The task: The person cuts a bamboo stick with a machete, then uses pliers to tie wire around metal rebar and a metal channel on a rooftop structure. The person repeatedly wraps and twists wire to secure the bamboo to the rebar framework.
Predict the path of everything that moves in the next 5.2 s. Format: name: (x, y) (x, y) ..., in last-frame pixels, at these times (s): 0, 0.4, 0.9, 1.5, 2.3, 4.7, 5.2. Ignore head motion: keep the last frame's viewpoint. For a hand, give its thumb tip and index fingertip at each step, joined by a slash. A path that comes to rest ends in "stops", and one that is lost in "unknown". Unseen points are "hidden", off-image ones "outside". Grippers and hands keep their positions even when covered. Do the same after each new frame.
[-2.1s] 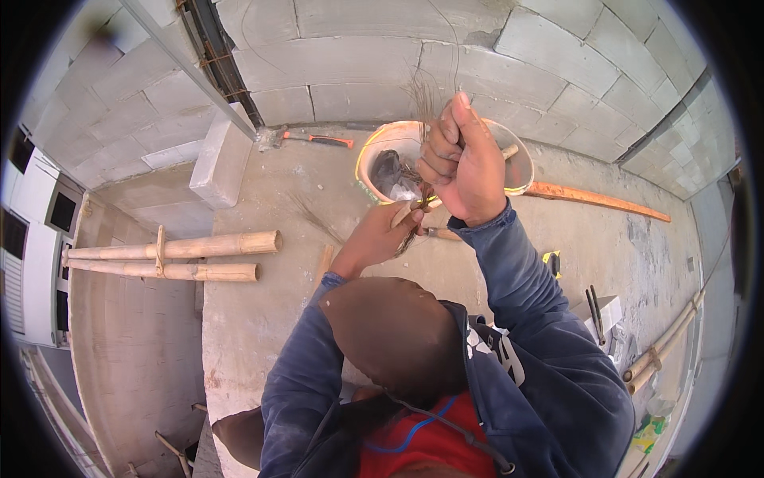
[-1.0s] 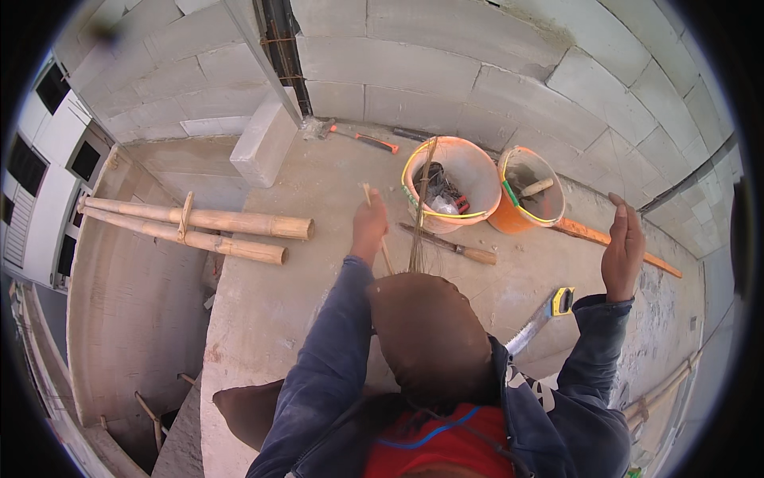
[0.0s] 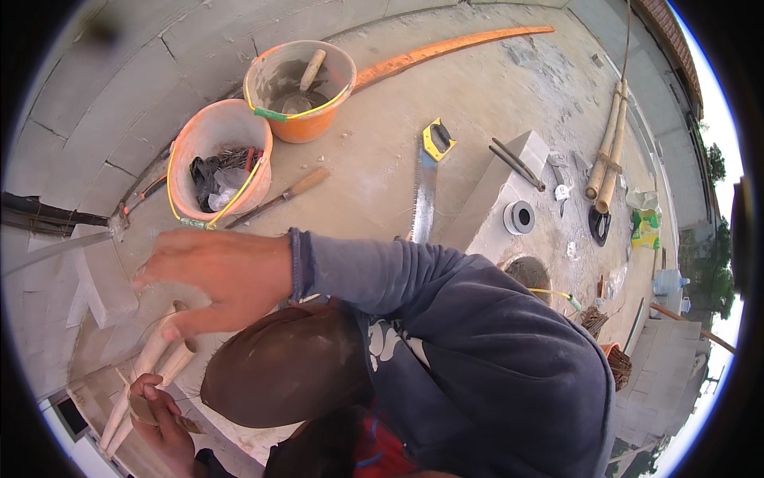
flat bamboo stick: (146, 406) (136, 442) (89, 437) hidden hidden hidden hidden
thin strand of tie wire: (73, 336) (58, 360) (47, 380) hidden hidden hidden hidden
left hand: (145, 392)/(155, 382) (107, 423)/(112, 407) (72, 420)/(75, 404) unknown
right hand: (186, 305)/(169, 269) (496, 149)/(503, 129) (205, 57)/(201, 47) unknown

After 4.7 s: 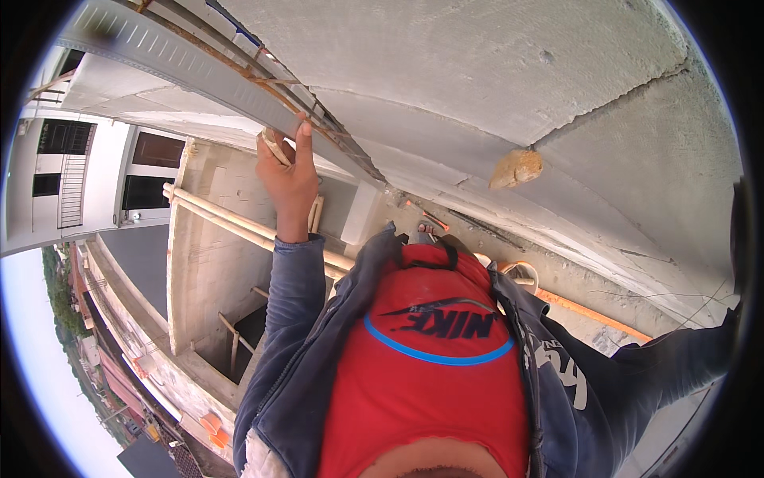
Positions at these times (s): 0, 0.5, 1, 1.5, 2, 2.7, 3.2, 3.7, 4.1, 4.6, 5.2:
flat bamboo stick: (277, 149) (285, 153) (295, 147) (299, 142) (289, 149) (271, 113) (208, 129) (178, 220) (210, 212) (206, 175) (250, 154)
long metal channel: (221, 84) (210, 77) (229, 48) (236, 31) (236, 20) outside outside outside (487, 11) (456, 3) (382, 21)
thin strand of tie wire: hidden (698, 289) (661, 166) (659, 153) (495, 237) hidden hidden (403, 240) (393, 249) (386, 260) (364, 261)
metal pliers: hidden hidden hidden hidden (662, 384) (370, 151) (357, 139) (376, 172) (368, 179) (362, 181) (350, 152)
left hand: (307, 123)/(293, 120) (312, 132)/(305, 120) (319, 131)/(312, 117) (323, 131)/(315, 116) (324, 138)/(316, 117) (305, 108)/(292, 72) (195, 140)/(230, 75) (193, 295)/(161, 229) (213, 311)/(196, 258) (216, 267)/(193, 196) (246, 186)/(255, 133)

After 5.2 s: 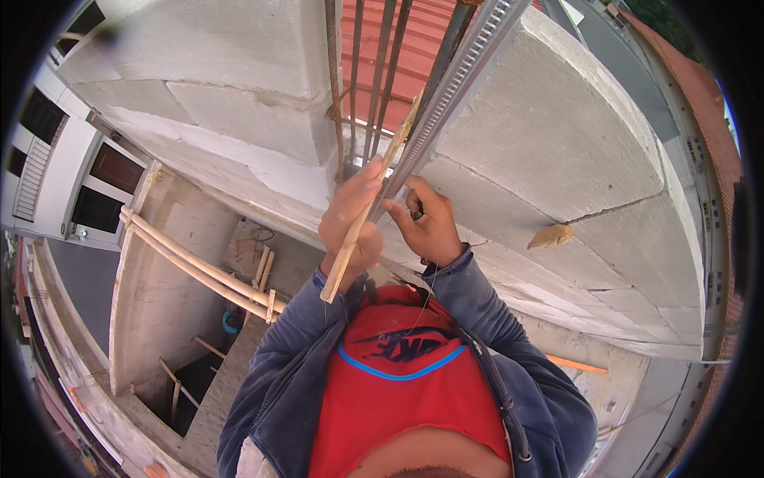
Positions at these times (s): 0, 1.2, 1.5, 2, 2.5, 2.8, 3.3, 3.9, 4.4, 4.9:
flat bamboo stick: (372, 197) (368, 207) (374, 191) (350, 159) (271, 271) (414, 294) (423, 259) (461, 205) (398, 132) (410, 165)
long metal channel: (444, 102) (398, 116) (408, 116) (412, 105) (374, 95) (374, 77) (377, 67) (411, 30) (409, 37) (399, 42)
thin strand of tie wire: (423, 308) (425, 302) (439, 299) (442, 305) hidden hidden hidden (419, 306) (417, 300) (424, 283)
metal pliers: (417, 213) (410, 209) (409, 209) (410, 207) (399, 206) stops
left hand: (369, 227)/(373, 177) (368, 266)/(381, 148) (352, 241)/(384, 147) (335, 198)/(332, 144) outside (409, 430)/(354, 424) (430, 253)/(413, 275) (473, 169)/(486, 153) (434, 131)/(407, 88) (439, 159)/(420, 138)
right hand: (386, 206)/(398, 180) (381, 204)/(389, 177) (381, 205)/(388, 180) (381, 205)/(390, 179) (377, 205)/(384, 181) (377, 203)/(383, 179) (376, 201)/(383, 176) stops

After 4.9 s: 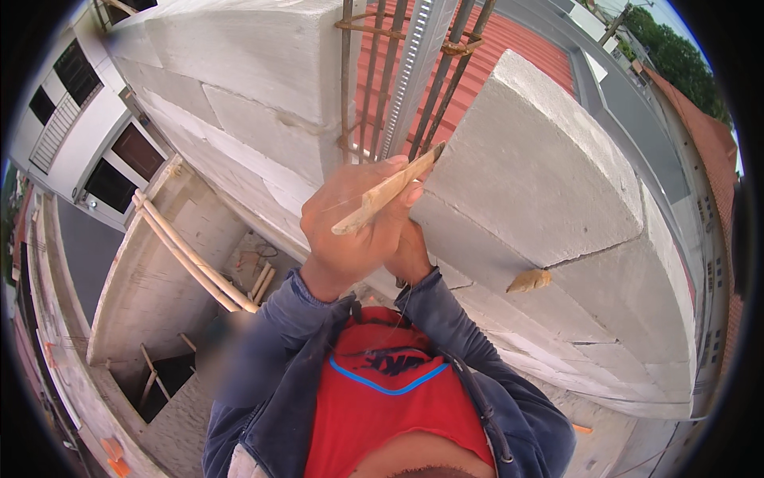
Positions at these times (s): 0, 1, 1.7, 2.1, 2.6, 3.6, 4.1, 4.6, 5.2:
flat bamboo stick: (388, 191) (393, 171) (368, 168) (408, 169) (441, 145) (400, 174) (395, 177) (387, 185) (392, 187)
long metal channel: (412, 84) (392, 93) (355, 116) (388, 267) (434, 128) (423, 97) (407, 97) (367, 78) (423, 90)
thin strand of tie wire: (403, 313) (396, 313) (409, 343) hidden hidden hidden hidden hidden hidden
metal pliers: (393, 233) (391, 237) (417, 278) hidden hidden hidden hidden hidden hidden
left hand: (415, 190)/(398, 169) (411, 177)/(383, 148) (395, 167)/(387, 162) (426, 181)/(417, 158) (435, 168)/(412, 124) (417, 177)/(412, 153) (411, 181)/(411, 171) (399, 185)/(399, 179) (403, 191)/(399, 175)
right hand: (371, 228)/(377, 204) (370, 234)/(378, 206) (401, 272)/(408, 268) (443, 324)/(454, 331) (464, 361)/(471, 360) (427, 340)/(433, 342) (420, 323)/(429, 329) (418, 318)/(425, 326) (422, 316)/(429, 323)

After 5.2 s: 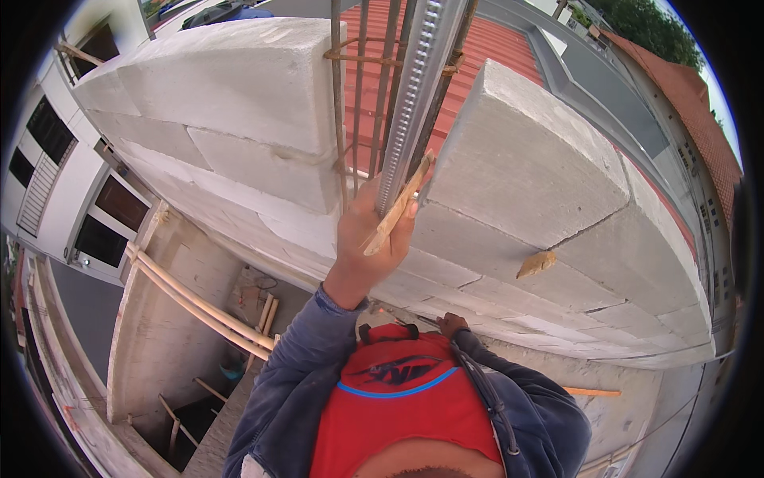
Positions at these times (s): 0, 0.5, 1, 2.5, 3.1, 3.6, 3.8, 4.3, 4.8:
flat bamboo stick: (399, 203) (404, 209) (398, 200) (371, 161) (392, 195) (386, 201) (379, 198) (387, 205) (387, 205)
long metal channel: (413, 108) (420, 107) (386, 136) (381, 267) (375, 155) (350, 113) (341, 105) (343, 123) (336, 127)
thin strand of tie wire: hidden hidden hidden hidden (549, 297) (454, 285) (450, 279) (443, 267) (437, 256)
left hand: (410, 205)/(403, 191) (416, 211)/(403, 178) (411, 201)/(403, 187) (367, 173)/(349, 170) (415, 196)/(408, 180) (406, 204)/(397, 193) (398, 199)/(393, 190) (406, 202)/(402, 191) (404, 202)/(394, 184)
right hand: (435, 318)/(443, 323) (431, 318)/(440, 324) (430, 332)/(439, 331) (446, 363)/(448, 362) (556, 328)/(554, 311) (467, 324)/(461, 311) (440, 330)/(430, 295) (409, 312)/(401, 306) (481, 313)/(465, 314)

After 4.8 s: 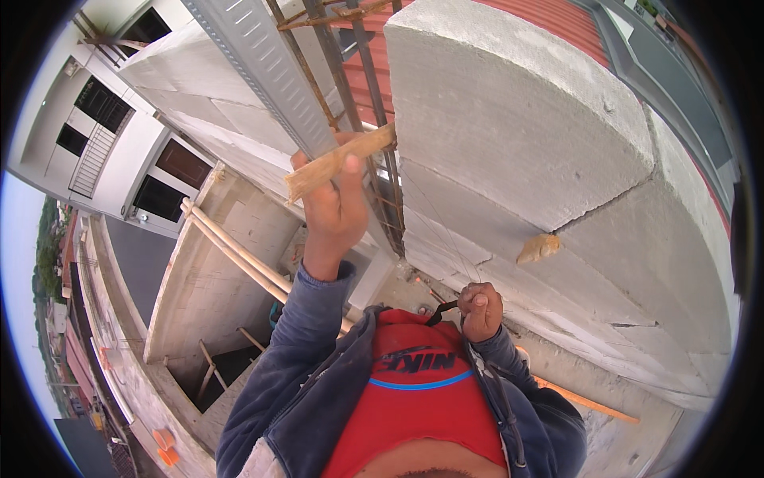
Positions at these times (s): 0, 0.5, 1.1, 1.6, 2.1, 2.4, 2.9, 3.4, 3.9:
long metal channel: (281, 90) (285, 82) (263, 71) (257, 60) (266, 68) (282, 76) (306, 76) (326, 85) (324, 88)
thin strand of tie wire: (439, 225) (390, 245) (384, 223) (379, 201) (370, 173) (374, 183) (380, 156) (363, 147) (380, 159)
left hand: (353, 157)/(354, 139) (350, 155)/(358, 139) (358, 158)/(349, 149) (355, 157)/(345, 146) (349, 158)/(350, 150) (354, 161)/(357, 154) (362, 162)/(375, 146) (364, 161)/(373, 148) (373, 163)/(379, 155)
right hand: (478, 297)/(464, 294) (413, 300)/(405, 290) (394, 279)/(382, 261) (386, 229)/(379, 221) (382, 179)/(374, 178) (395, 196)/(380, 197) (385, 160)/(373, 169) (376, 163)/(374, 155) (391, 173)/(385, 165)

